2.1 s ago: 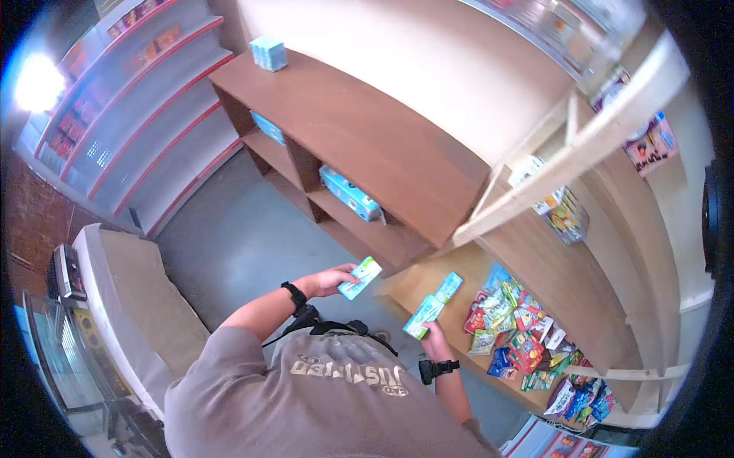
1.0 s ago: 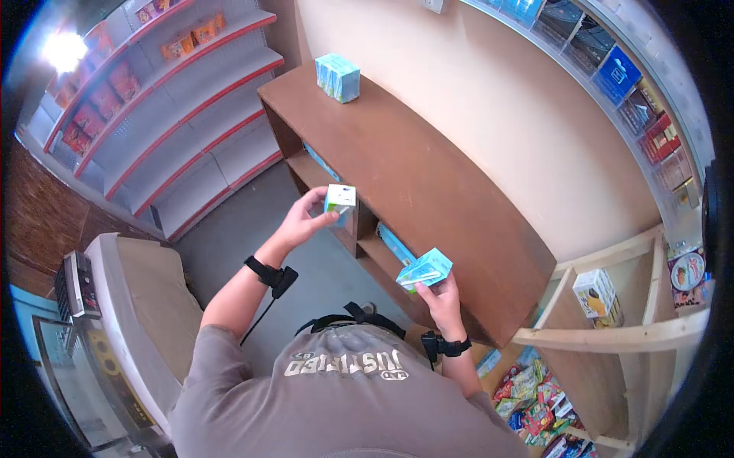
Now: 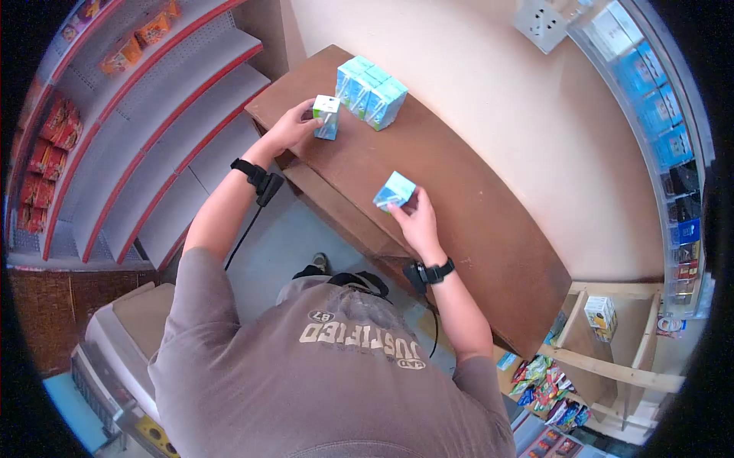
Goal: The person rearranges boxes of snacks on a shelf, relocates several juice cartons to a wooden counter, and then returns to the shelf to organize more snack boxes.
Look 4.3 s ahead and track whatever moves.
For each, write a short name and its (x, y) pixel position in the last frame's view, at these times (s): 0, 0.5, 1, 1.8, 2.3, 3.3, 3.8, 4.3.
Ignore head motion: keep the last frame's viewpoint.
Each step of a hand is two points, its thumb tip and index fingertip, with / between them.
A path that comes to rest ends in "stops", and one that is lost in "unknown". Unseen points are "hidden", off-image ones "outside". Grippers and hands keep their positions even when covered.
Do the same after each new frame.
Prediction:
small blue drink carton: (326, 118) (322, 116) (315, 126) (325, 133) (323, 126) (334, 95) stops
small blue drink carton: (395, 192) (379, 169) (379, 168) (387, 158) (365, 157) (355, 107) stops
left hand: (322, 122)/(322, 102) (319, 122)/(320, 114) (314, 121)/(324, 96) (329, 129)/(329, 109) (325, 136)/(329, 102) (331, 109)/(330, 89) (336, 105)/(339, 80) (335, 112)/(339, 90)
right hand: (390, 204)/(403, 190) (370, 183)/(382, 167) (368, 183)/(383, 171) (379, 173)/(383, 166) (362, 173)/(381, 163) (349, 123)/(360, 128) (349, 126)/(369, 125) (365, 132)/(392, 116)

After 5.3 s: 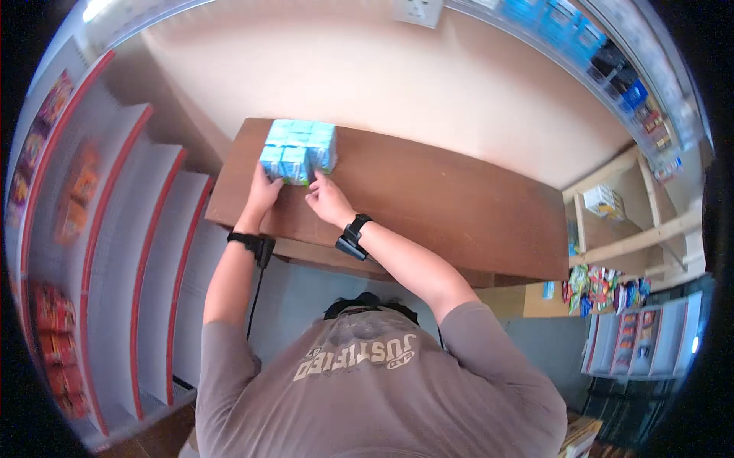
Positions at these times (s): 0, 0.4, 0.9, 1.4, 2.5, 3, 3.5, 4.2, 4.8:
small blue drink carton: (548, 291) (548, 291) (548, 291) (548, 291) (519, 315) (503, 293) (363, 197) (326, 177) (316, 167)
left hand: (279, 179)/(269, 156) (292, 225)/(281, 207) (304, 223)/(294, 211) (332, 278)/(322, 271) (386, 329)/(382, 318) (416, 300)/(425, 291) (294, 208)/(277, 191) (281, 195)/(259, 178) (292, 192)/(262, 175)
right hand: (310, 196)/(315, 171) (406, 263)/(398, 266) (476, 318)/(473, 320) (533, 307)/(538, 308) (521, 318)/(516, 319) (508, 301)/(489, 289) (354, 215)/(368, 195) (329, 194)/(336, 184) (319, 182)/(331, 176)

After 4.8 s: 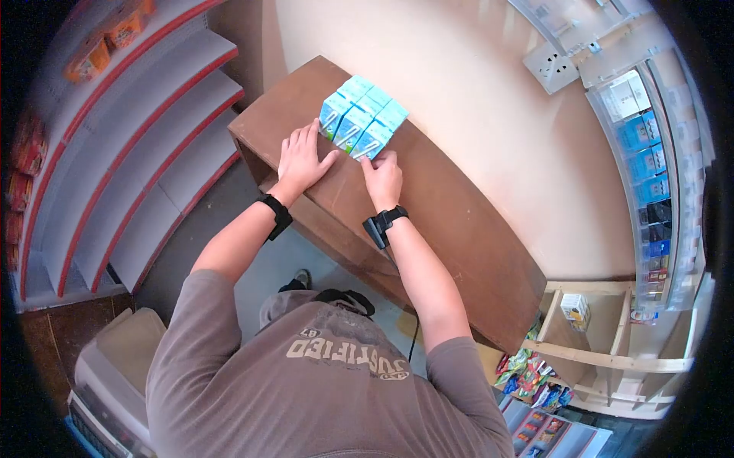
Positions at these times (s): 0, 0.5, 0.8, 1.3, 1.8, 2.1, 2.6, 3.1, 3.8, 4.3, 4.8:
left hand: (335, 152)/(315, 119) (329, 150)/(318, 136) (327, 147)/(322, 138) (328, 150)/(322, 142) (361, 250)/(358, 247) (354, 326)/(358, 319) (323, 329)/(319, 321) (362, 329)/(359, 321) (329, 318)/(325, 314) (353, 345)/(346, 340) (359, 364)/(353, 357)
right hand: (365, 157)/(379, 158) (373, 227)/(376, 222) (381, 309)/(381, 317) (378, 362)/(374, 366) (383, 370)/(379, 371) (367, 406)/(362, 403) (356, 415)/(350, 412) (375, 410)/(369, 408) (404, 379)/(403, 377) (418, 388)/(414, 388) (428, 388)/(424, 388)

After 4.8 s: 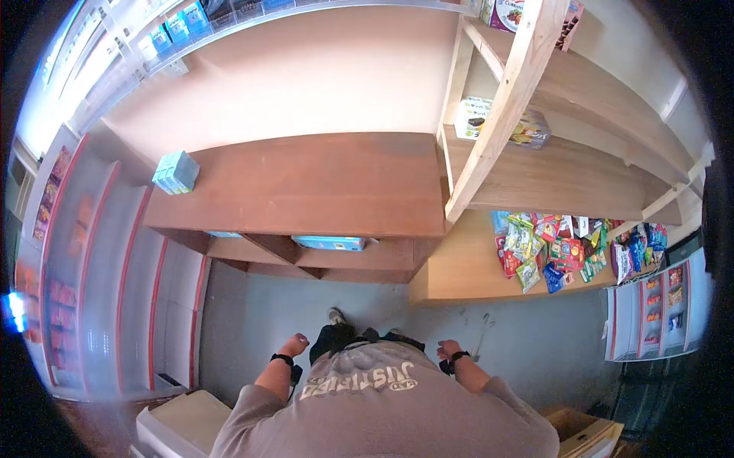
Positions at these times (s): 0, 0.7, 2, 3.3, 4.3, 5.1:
right hand: (437, 343)/(436, 345) (443, 342)/(442, 343) (446, 347)/(445, 348) (444, 345)/(442, 348) (453, 334)/(448, 337) (522, 264)/(527, 265)

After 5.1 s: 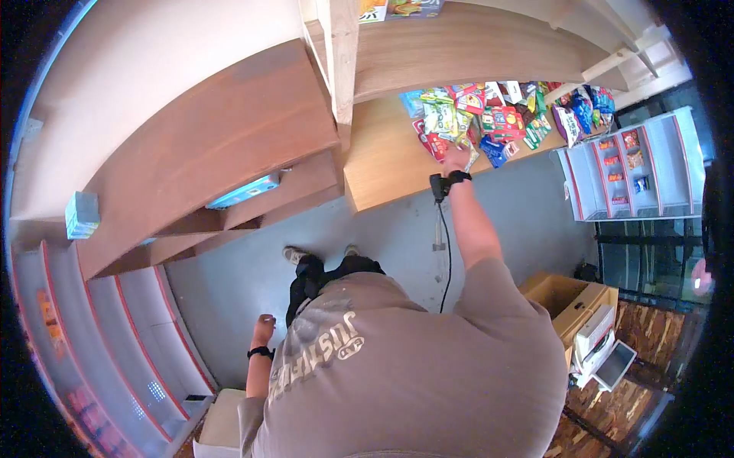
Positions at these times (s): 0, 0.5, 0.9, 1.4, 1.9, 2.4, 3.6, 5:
shrink-wrapped pack of blue drink cartons: (412, 103) (412, 103) (412, 103) (412, 103) (412, 103) hidden (399, 120) (371, 139)
left hand: (273, 318)/(271, 315) (277, 302)/(274, 300) (272, 298)/(270, 296) (277, 279)/(274, 276) (266, 289)/(265, 285) (265, 266)/(265, 264) (287, 265)/(285, 261) (317, 218)/(316, 214)
right hand: (453, 145)/(459, 144) (429, 228)/(430, 226) (412, 276)/(414, 269) (420, 266)/(418, 265) (414, 209)/(412, 212) (399, 113)/(392, 119) (379, 125)/(376, 127) (375, 127)/(383, 113)

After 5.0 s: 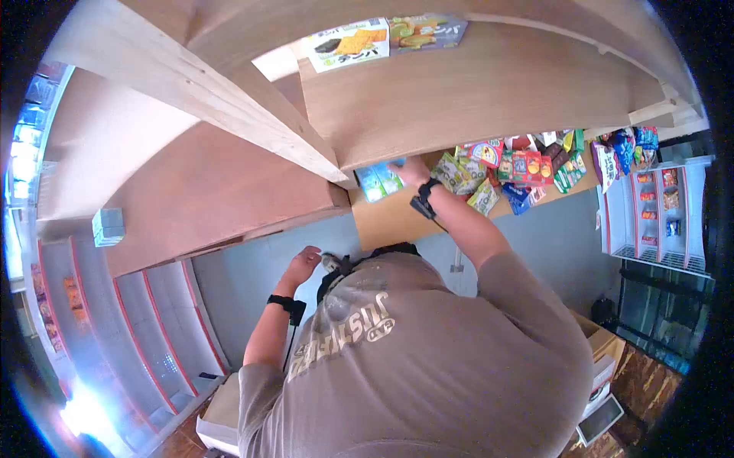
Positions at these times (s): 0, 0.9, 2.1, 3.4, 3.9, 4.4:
shrink-wrapped pack of blue drink cartons: (380, 180) (385, 215) (350, 258) (167, 253) (170, 250) (158, 253)
left hand: (318, 258)/(319, 252) (367, 228)/(366, 214) (334, 256)/(337, 248) (183, 263)/(171, 254) (188, 255)/(169, 240) (180, 253)/(160, 243)
right hand: (387, 164)/(399, 145) (389, 213)/(388, 209) (385, 263)/(378, 218) (214, 243)/(216, 202) (218, 243)/(226, 199) (204, 250)/(200, 207)

